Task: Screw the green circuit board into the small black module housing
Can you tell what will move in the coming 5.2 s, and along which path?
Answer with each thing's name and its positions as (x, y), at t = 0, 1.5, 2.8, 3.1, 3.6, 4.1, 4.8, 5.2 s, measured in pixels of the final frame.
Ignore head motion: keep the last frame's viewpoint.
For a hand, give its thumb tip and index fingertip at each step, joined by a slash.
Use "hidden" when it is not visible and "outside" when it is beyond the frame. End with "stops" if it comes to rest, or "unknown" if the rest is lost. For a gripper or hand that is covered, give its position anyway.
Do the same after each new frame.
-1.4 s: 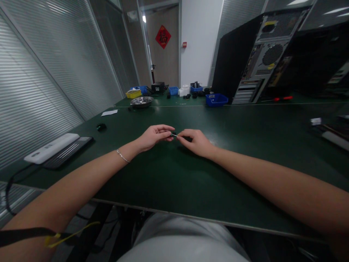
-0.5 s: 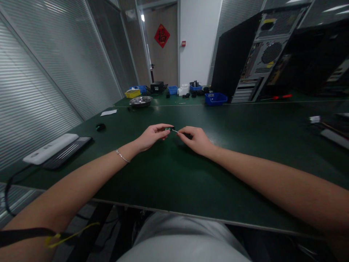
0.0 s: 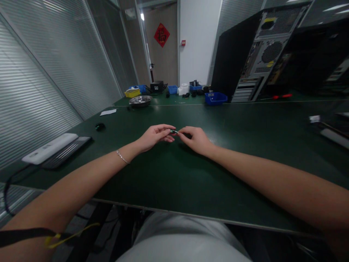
small screwdriver with black and green handle: (184, 134) (184, 133) (183, 133) (184, 131) (184, 129) (189, 140) (184, 130) (182, 131)
small black module housing with green circuit board: (172, 132) (170, 139) (172, 134) (173, 134) (174, 131) (174, 131) stops
left hand: (170, 132)/(175, 129) (173, 144)/(181, 139) (170, 134)/(176, 131) (172, 136)/(177, 131) (172, 133)/(176, 127) (171, 134)/(176, 129) (173, 137)/(178, 129) (175, 139)/(178, 131)
right hand: (180, 135)/(177, 136) (180, 134)/(178, 137) (178, 135)/(176, 136) (178, 133)/(176, 133) (179, 132)/(178, 131) (189, 149)/(183, 146) (180, 135)/(178, 133) (179, 136)/(178, 134)

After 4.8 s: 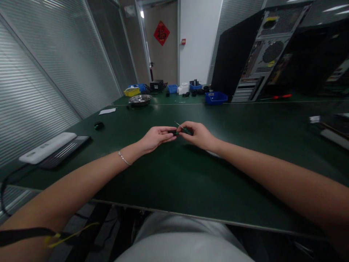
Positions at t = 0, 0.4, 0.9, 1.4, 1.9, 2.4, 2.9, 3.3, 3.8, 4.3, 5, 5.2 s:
small black module housing with green circuit board: (174, 132) (173, 134) (173, 133) (173, 134) (172, 132) (172, 132) (172, 132) (173, 133) (136, 107) (149, 116) (168, 129) (169, 131)
left hand: (173, 137)/(178, 129) (175, 138)/(179, 130) (176, 138)/(178, 130) (175, 138)/(178, 130) (173, 136)/(176, 128) (173, 136)/(175, 128) (174, 136)/(175, 128) (174, 137)/(176, 129) (135, 110)/(134, 108) unknown

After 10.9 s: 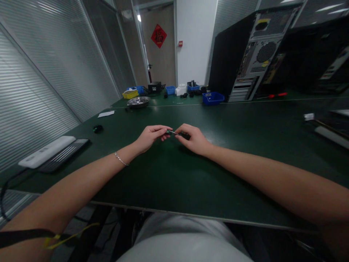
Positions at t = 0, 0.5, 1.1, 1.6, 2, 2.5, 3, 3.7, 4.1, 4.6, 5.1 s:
small black module housing with green circuit board: (168, 132) (167, 132) (158, 124) (166, 135) (166, 134) (165, 129) (167, 129) (169, 134) (169, 131) (165, 128) (166, 129)
left hand: (167, 131)/(172, 130) (167, 130)/(172, 129) (159, 122)/(162, 122) (168, 134)/(170, 133) (170, 136)/(169, 131) (167, 132)/(168, 124) (167, 131)/(172, 125) (169, 133)/(173, 130) (168, 132)/(172, 128) (167, 132)/(168, 125) (169, 136)/(171, 131)

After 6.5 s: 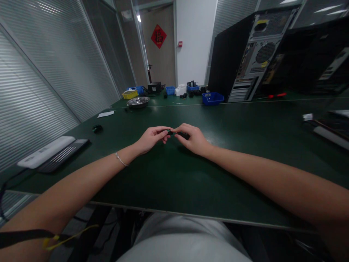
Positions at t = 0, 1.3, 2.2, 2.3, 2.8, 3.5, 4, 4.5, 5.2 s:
small screwdriver with black and green handle: (181, 134) (181, 143) (179, 134) stops
small black module housing with green circuit board: (169, 132) (164, 133) (167, 136) (167, 136) (167, 136) (167, 136) (168, 136) (162, 130) (154, 124)
left hand: (168, 133)/(173, 130) (167, 137)/(170, 132) (173, 143)/(176, 137) (173, 143)/(176, 137) (173, 143)/(176, 137) (173, 143)/(175, 137) (172, 140)/(176, 136) unknown
right hand: (177, 136)/(171, 132) (177, 150)/(175, 147) (175, 139)/(173, 138) (175, 139)/(173, 138) (175, 138)/(173, 137) (175, 139)/(172, 138) (175, 139)/(174, 135) (176, 139)/(172, 137) (176, 137)/(173, 130)

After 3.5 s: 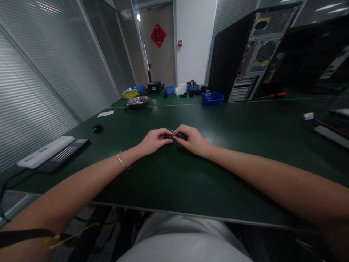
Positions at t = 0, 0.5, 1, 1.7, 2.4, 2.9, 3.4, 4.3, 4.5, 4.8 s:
small black module housing with green circuit board: (167, 136) (168, 135) (162, 130) (155, 123) (166, 131) (167, 134) (168, 134) (168, 131) (162, 126) (162, 127)
right hand: (175, 138)/(173, 138) (175, 138)/(174, 135) (176, 139)/(172, 137) (176, 137)/(173, 129) (177, 136)/(171, 130) (176, 139)/(174, 136) stops

